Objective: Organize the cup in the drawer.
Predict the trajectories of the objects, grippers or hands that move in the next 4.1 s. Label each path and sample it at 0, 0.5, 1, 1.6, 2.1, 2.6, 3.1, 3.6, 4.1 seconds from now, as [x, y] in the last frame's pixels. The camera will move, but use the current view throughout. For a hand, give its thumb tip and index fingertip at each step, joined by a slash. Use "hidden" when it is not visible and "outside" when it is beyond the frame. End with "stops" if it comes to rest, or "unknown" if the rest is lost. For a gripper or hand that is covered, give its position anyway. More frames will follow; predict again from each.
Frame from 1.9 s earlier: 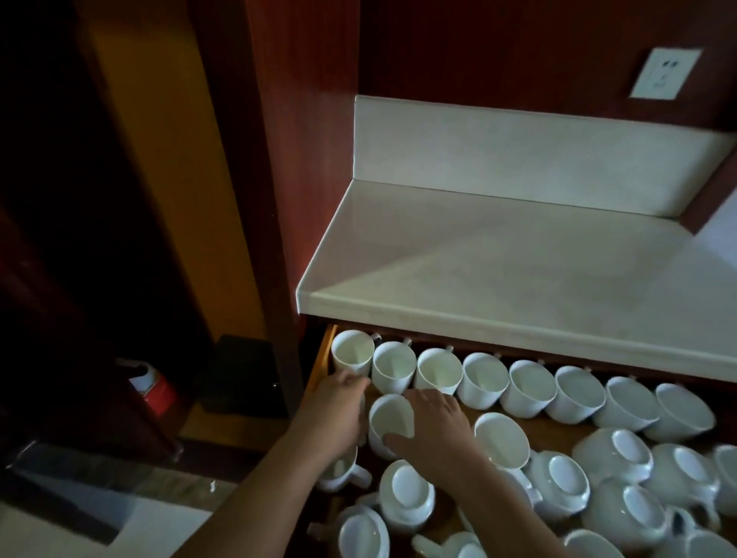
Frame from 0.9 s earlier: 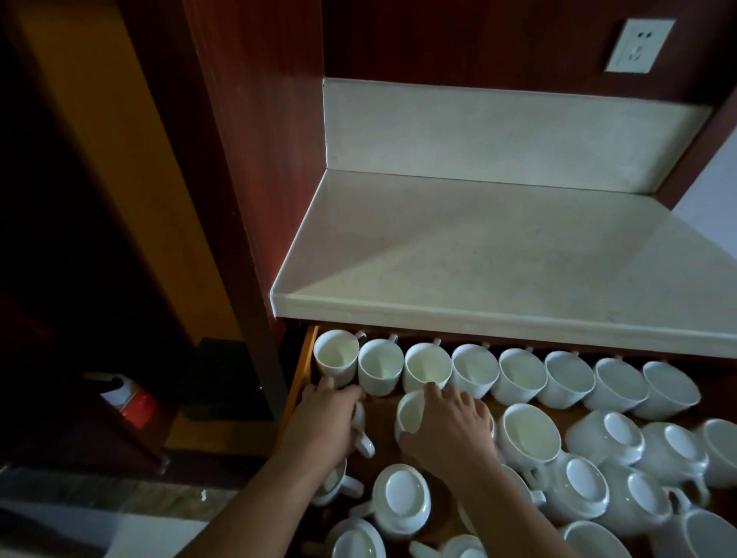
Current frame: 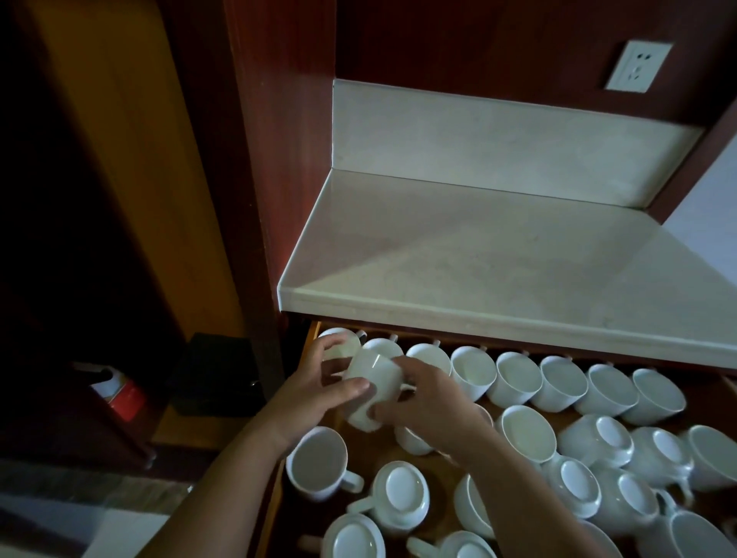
white mug: [371, 389] [359, 402] [347, 404] [339, 402] [337, 401] [335, 396] [329, 399] stops
white mug: [415, 435] [419, 419] [395, 427] [386, 418] [384, 412] stops
white mug: [479, 421] [479, 421] [479, 421] [479, 421] [479, 421] [479, 421] [479, 421] [520, 438] [518, 410]
white mug: [527, 435] [527, 435] [527, 435] [527, 435] [527, 435] [527, 435] [527, 435] [605, 444] [567, 446]
left hand: [372, 384]/[356, 338] [377, 422]/[365, 357] [357, 414]/[344, 376] [345, 411]/[338, 399] [336, 411]/[345, 378] [333, 407]/[346, 375] [469, 428]/[469, 405] [503, 437]/[494, 407] [478, 386]/[452, 369]
right hand: [369, 409]/[378, 373] [400, 423]/[427, 389] [389, 443]/[379, 387] [372, 436]/[393, 383] [369, 432]/[401, 397] [370, 435]/[399, 397] [519, 428]/[533, 403] [526, 455]/[539, 417] [514, 456]/[525, 414]

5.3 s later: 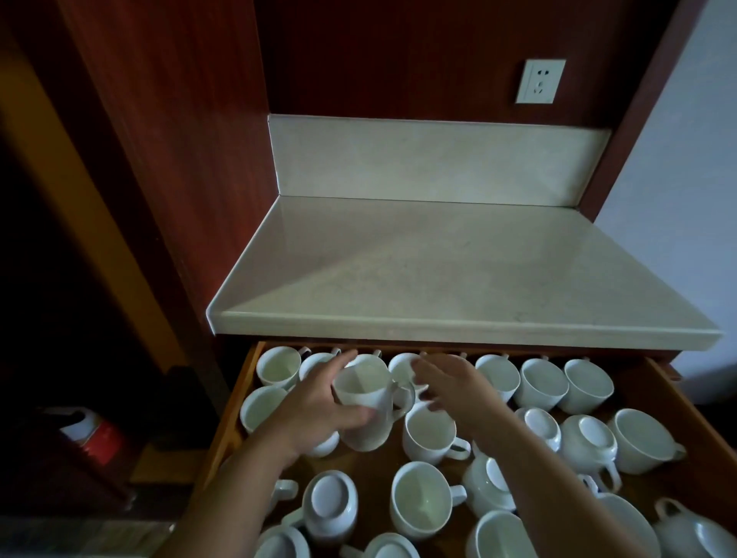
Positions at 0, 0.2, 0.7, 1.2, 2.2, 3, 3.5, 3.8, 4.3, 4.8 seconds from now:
white mug: [319, 437] [319, 437] [319, 437] [319, 437] [319, 437] [317, 417] stops
white mug: [365, 402] [369, 413] [384, 420] [382, 427] [373, 421] stops
white mug: [430, 433] [426, 431] [433, 432] [434, 435] [423, 425] [423, 420] [421, 420] [424, 421] [434, 425] [434, 425]
white mug: [491, 483] [491, 483] [491, 483] [491, 483] [491, 483] [491, 483] [491, 483] [491, 483] [501, 483] [508, 470]
left hand: [376, 413]/[363, 350] [387, 433]/[363, 377] [398, 440]/[377, 380] [403, 444]/[379, 413] [365, 441]/[372, 439] [322, 430]/[337, 419] [348, 454]/[363, 429] [351, 456]/[360, 444] [533, 483]/[513, 439] [542, 467]/[510, 438]
right hand: [412, 364]/[409, 379] [412, 427]/[424, 424] [410, 437]/[428, 407] [418, 457]/[418, 410] [411, 446]/[438, 411] [409, 444]/[435, 405] [408, 441]/[436, 403] [419, 437]/[440, 399] [537, 444]/[539, 405] [534, 444]/[541, 404]

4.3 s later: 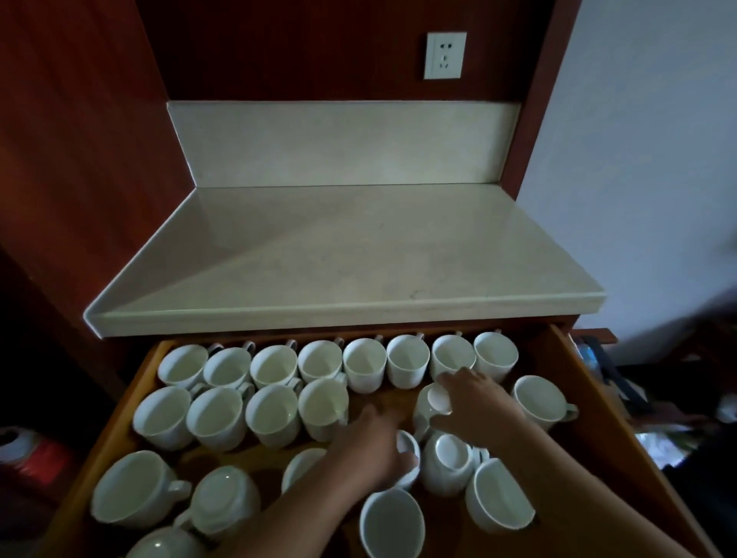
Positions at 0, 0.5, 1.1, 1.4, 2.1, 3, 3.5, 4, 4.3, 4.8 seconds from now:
white mug: [397, 459] [416, 446] [349, 385] [311, 383] [296, 367] [390, 410] [398, 423] [390, 417] [385, 407] [374, 398]
white mug: [436, 408] [443, 403] [448, 366] [437, 396] [418, 387] [450, 400] [441, 410] [436, 411] [431, 409] [421, 401]
left hand: [418, 455]/[409, 415] [422, 440]/[400, 415] [336, 361]/[344, 367] [309, 361]/[317, 371] [299, 377]/[331, 362] [401, 439]/[385, 367] [396, 441]/[390, 389] [385, 439]/[390, 390] [386, 428]/[391, 395] [374, 430]/[385, 424]
right hand: [430, 417]/[439, 380] [430, 418]/[442, 379] [460, 340]/[439, 346] [446, 362]/[428, 381] [468, 349]/[410, 371] [441, 377]/[451, 389] [415, 390]/[443, 386] [431, 435]/[440, 387] [424, 428]/[433, 378] [410, 415]/[435, 371]

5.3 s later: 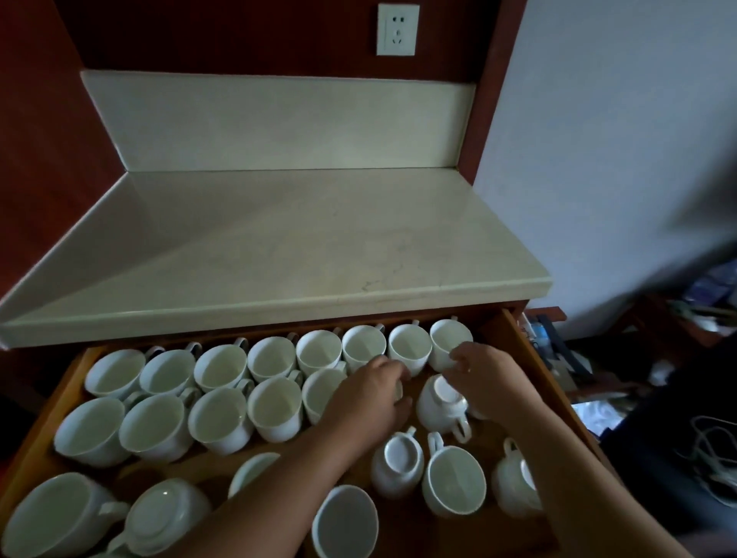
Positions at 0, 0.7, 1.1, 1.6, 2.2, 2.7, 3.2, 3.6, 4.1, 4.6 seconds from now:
white mug: [442, 403] [480, 400] [517, 339] [501, 339] [474, 366] [455, 385] [445, 385] [439, 381] [433, 379] [431, 383]
white mug: [488, 394] [493, 388] [507, 390] [507, 390] [507, 390] [495, 382] [489, 384] [482, 382] [475, 378] [472, 378]
left hand: [410, 395]/[409, 370] [474, 413]/[455, 380] [489, 340]/[446, 324] [475, 334]/[445, 310] [482, 370]/[452, 322] [468, 399]/[438, 364] [463, 414]/[450, 376] [439, 406]/[450, 404] [438, 405]/[450, 401] [427, 412]/[442, 392]
right hand: [449, 368]/[451, 361] [502, 411]/[487, 357] [480, 309]/[470, 335] [477, 325]/[453, 305] [510, 341]/[513, 338] [481, 390]/[494, 365] [482, 400]/[491, 356] [483, 403]/[495, 370] [472, 400]/[489, 371] [468, 400]/[485, 366]

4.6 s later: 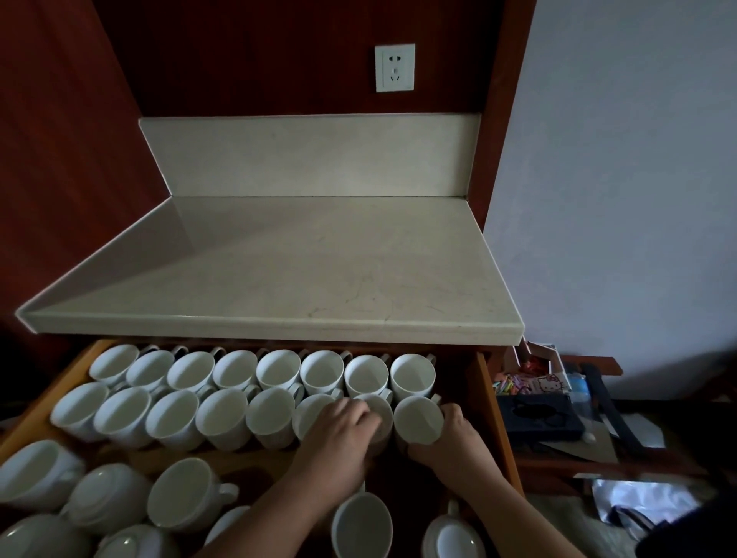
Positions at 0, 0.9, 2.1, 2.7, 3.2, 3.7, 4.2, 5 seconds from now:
white mug: [418, 423] [418, 423] [403, 434] stops
white mug: [39, 475] [39, 475] [39, 475] outside outside outside outside outside
white mug: [108, 498] [108, 498] [108, 498] [90, 502] [60, 453] [22, 478] [78, 487] [90, 495]
left hand: [353, 450]/[374, 432] [339, 451]/[342, 432] [39, 442]/[50, 416] [31, 478]/[60, 444] outside/[27, 403] [36, 446]/[55, 426] outside/[42, 434] [22, 482]/[65, 438]
right hand: [400, 446]/[436, 413] [398, 445]/[436, 411] [93, 447]/[114, 423] [36, 536]/[73, 463] [55, 427]/[73, 431] outside [29, 511]/[92, 447] [47, 526]/[108, 453]

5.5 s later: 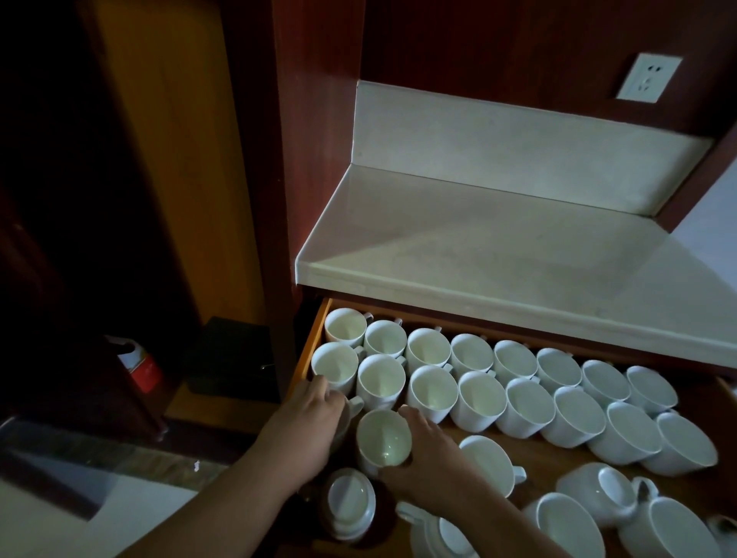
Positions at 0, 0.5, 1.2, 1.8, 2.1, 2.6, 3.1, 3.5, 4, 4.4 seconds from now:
white mug: [485, 467] [485, 467] [485, 467] [491, 474] [479, 466] [444, 451] [441, 451] [441, 449] [446, 460] [446, 456]
white mug: [564, 526] [564, 526] [564, 526] [577, 538] [565, 531] [517, 484] [528, 477] [526, 484] [527, 484] [516, 468]
left hand: [325, 418]/[343, 404] [332, 414]/[348, 410] [379, 416]/[380, 399] [512, 484]/[510, 456] [506, 474]/[495, 451] [472, 465]/[463, 436] [471, 440]/[457, 428] [480, 479]/[459, 428] [449, 482]/[467, 459] [454, 478]/[468, 468]
right hand: [372, 466]/[397, 408] [367, 451]/[391, 406] [444, 417]/[451, 388] [546, 522]/[528, 456] [540, 543]/[546, 483] [512, 502]/[489, 441] [487, 474]/[530, 449] [512, 503]/[507, 446] [490, 495]/[506, 445] [491, 477]/[506, 444]

